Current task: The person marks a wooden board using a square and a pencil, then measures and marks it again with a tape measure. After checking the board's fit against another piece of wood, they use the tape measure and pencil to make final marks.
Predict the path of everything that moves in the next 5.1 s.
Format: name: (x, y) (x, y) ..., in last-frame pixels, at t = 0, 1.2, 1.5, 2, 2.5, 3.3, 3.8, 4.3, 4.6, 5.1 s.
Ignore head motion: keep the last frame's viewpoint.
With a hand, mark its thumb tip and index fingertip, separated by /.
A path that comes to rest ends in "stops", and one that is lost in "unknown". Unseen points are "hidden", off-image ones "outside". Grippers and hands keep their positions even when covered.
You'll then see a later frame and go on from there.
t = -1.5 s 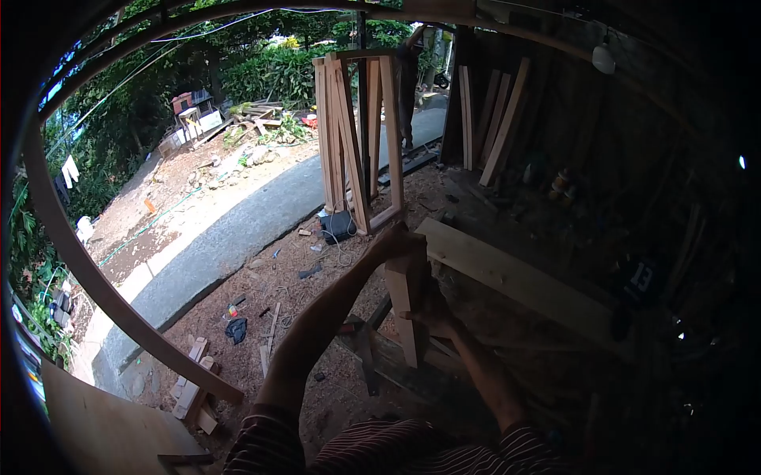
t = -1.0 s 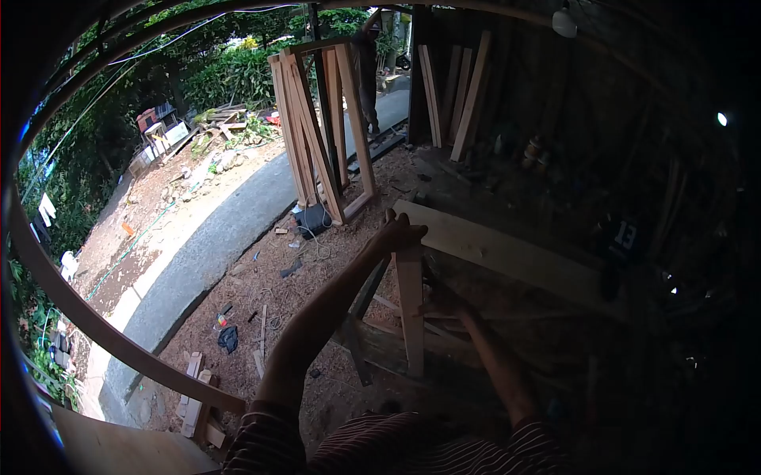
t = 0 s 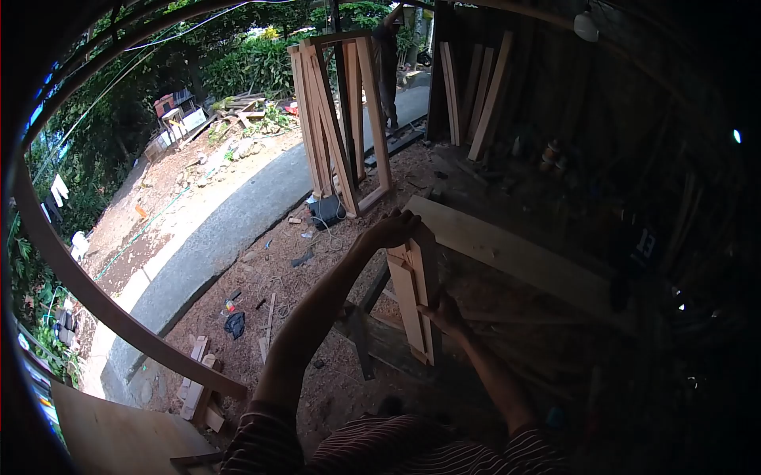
bundle of short wooden boards: (414, 292) (445, 362) (456, 383) (464, 380) stops
left hand: (410, 232)/(418, 220) (401, 348)/(402, 325) (404, 369)/(407, 348) (406, 354)/(411, 339) (428, 368)/(440, 353) (444, 375)/(456, 361) (439, 380)/(449, 365) (366, 441)/(364, 441) (352, 454)/(351, 451) (371, 455)/(369, 451)
right hand: (420, 310)/(432, 293) (467, 383)/(471, 362) (474, 396)/(477, 379) (473, 386)/(478, 373) (511, 391)/(512, 391) (527, 404)/(524, 393) (531, 420)/(541, 409) outside outside outside

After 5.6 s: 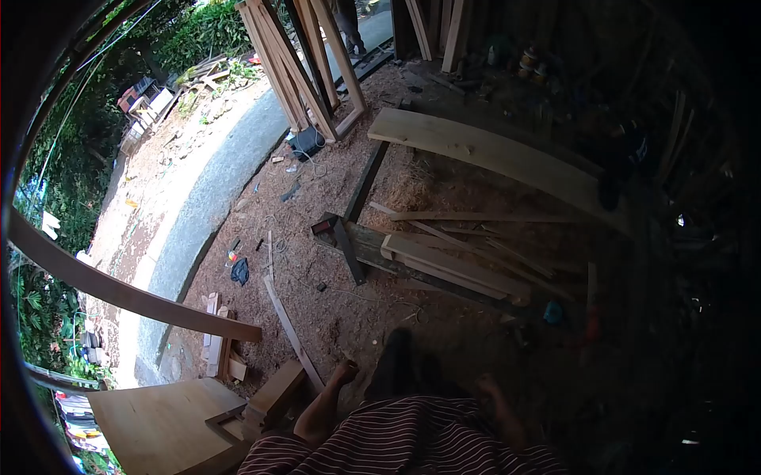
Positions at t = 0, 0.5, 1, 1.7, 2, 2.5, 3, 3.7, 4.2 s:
teal and pink tape measure: (553, 312) (553, 312) (553, 312) (554, 311) (550, 313) (550, 313) (552, 314) (528, 283) (438, 281)
dark pencil: hidden hidden hidden hidden (566, 307) (562, 306) (565, 321) (539, 281) (447, 285)
left hand: (358, 369)/(354, 366) (384, 325)/(384, 323) (466, 335)/(467, 334) (547, 307)/(538, 304) (556, 315)/(539, 300) (559, 317)/(548, 298) (562, 323)/(553, 303) (532, 294)/(527, 270) (439, 284)/(441, 266)
right hand: (473, 380)/(474, 382) (479, 361)/(480, 361) (498, 397)/(498, 399) (555, 315)/(565, 311) (562, 315)/(567, 311) (564, 316)/(567, 313) (565, 320)/(560, 323) (537, 282)/(531, 279) (444, 272)/(436, 269)

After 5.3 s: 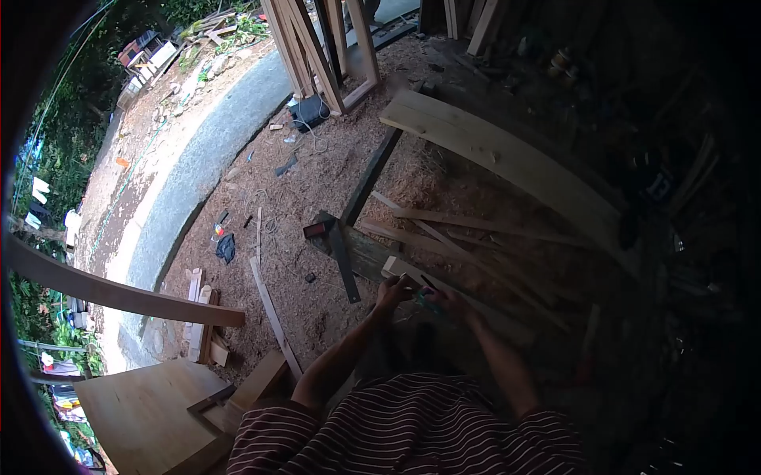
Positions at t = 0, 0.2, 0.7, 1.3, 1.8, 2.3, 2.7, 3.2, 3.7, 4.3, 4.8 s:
teal and pink tape measure: (428, 298) (419, 292) (413, 287) (426, 292) (426, 290) (431, 286) (416, 283) (418, 289) (427, 293) (423, 293) (382, 266)
dark pencil: (435, 289) (425, 282) (416, 275) (428, 281) (425, 277) (431, 273) (419, 266) (419, 274) (427, 278) (430, 278) (436, 258)
left hand: (406, 275)/(411, 280) (395, 266)/(401, 271) (378, 256)/(387, 262) (372, 260)/(379, 268) (377, 255)/(378, 259) (384, 248)/(385, 251) (389, 244)/(391, 248) (368, 229)/(373, 234) (370, 239)/(374, 244) (389, 257)/(391, 260) (389, 276)/(389, 260)
right hand: (429, 298)/(427, 292) (417, 292)/(418, 280) (407, 281)/(410, 276) (417, 292)/(422, 282) (417, 285)/(424, 277) (423, 280)/(428, 284) (409, 275)/(416, 275) (413, 278)/(412, 281) (419, 284)/(420, 282) (418, 280)/(420, 286) (417, 261)/(418, 266)

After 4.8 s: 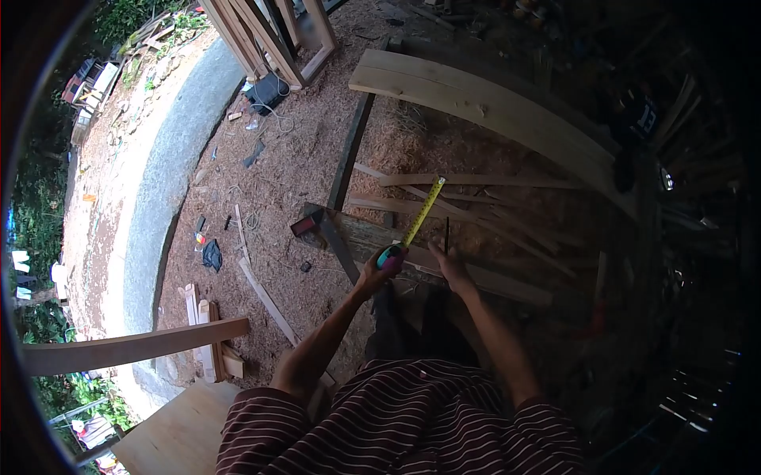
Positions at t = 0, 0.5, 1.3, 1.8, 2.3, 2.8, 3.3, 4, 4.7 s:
teal and pink tape measure: (390, 258) (379, 256) (442, 266) (450, 268) (453, 261) stops
dark pencil: (447, 237) (474, 228) (439, 253) (445, 251) (452, 248) (463, 248) (473, 256) stops
left hand: (401, 268)/(396, 249) (383, 271)/(385, 245) (425, 271)/(434, 276) (396, 247)/(367, 237) (398, 248)/(386, 228) (399, 247)/(399, 242) stops
right hand: (428, 246)/(428, 249) (454, 233)/(457, 233) (437, 279)/(441, 251) (452, 279)/(453, 253) (453, 273)/(460, 250) (452, 271)/(467, 251) (446, 271)/(467, 257) (451, 264)/(465, 257) (451, 266)/(465, 258)

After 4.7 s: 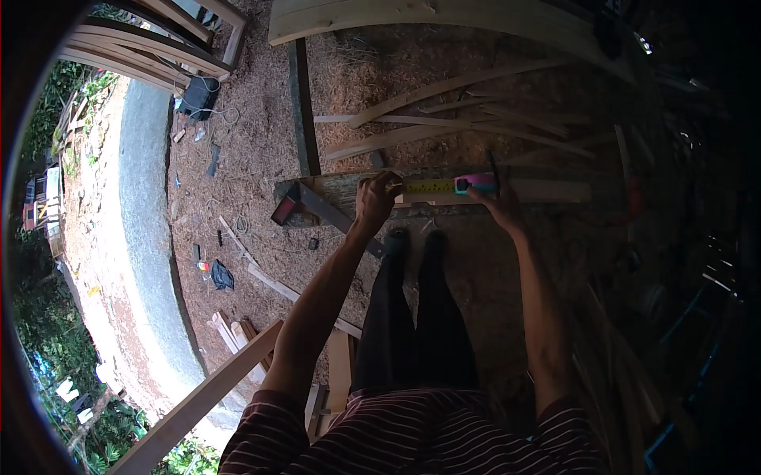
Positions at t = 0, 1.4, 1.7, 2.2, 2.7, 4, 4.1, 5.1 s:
dark pencil: (495, 172) (422, 215) (421, 215) (425, 214) (425, 214) (469, 227) (466, 226) (454, 218)
left hand: (402, 188)/(399, 182) (402, 189)/(398, 182) (400, 190)/(402, 181) (396, 212)/(412, 194) (397, 218)/(413, 190) stops
right hand: (472, 191)/(484, 174) (444, 225)/(431, 194) (443, 223)/(430, 194) (443, 224)/(431, 196) (446, 225)/(432, 197) (461, 208)/(447, 219) (453, 204)/(445, 212) (433, 202)/(435, 202)

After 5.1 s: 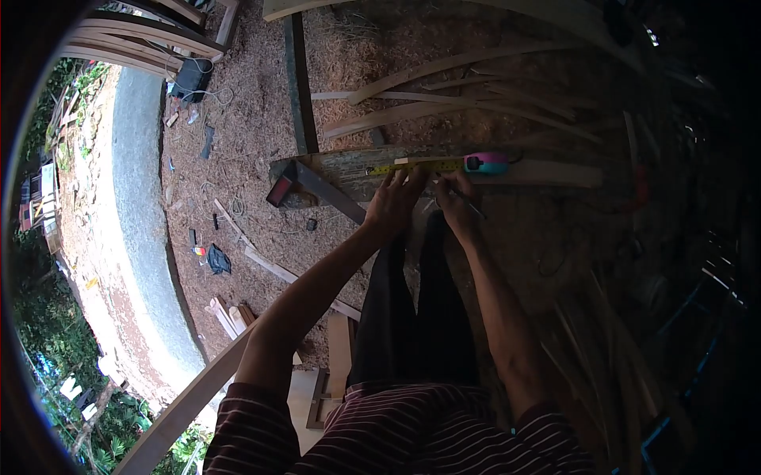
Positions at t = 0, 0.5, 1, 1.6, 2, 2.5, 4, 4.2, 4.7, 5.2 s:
dark pencil: (464, 198) (463, 200) (464, 205) (430, 203) (429, 207) (438, 204) (462, 201) stops
right hand: (441, 181)/(444, 181) (438, 181)/(442, 181) (441, 181)/(443, 179) (450, 196)/(443, 175) (447, 192)/(445, 173) (450, 190)/(448, 171) (437, 179)/(444, 182) stops

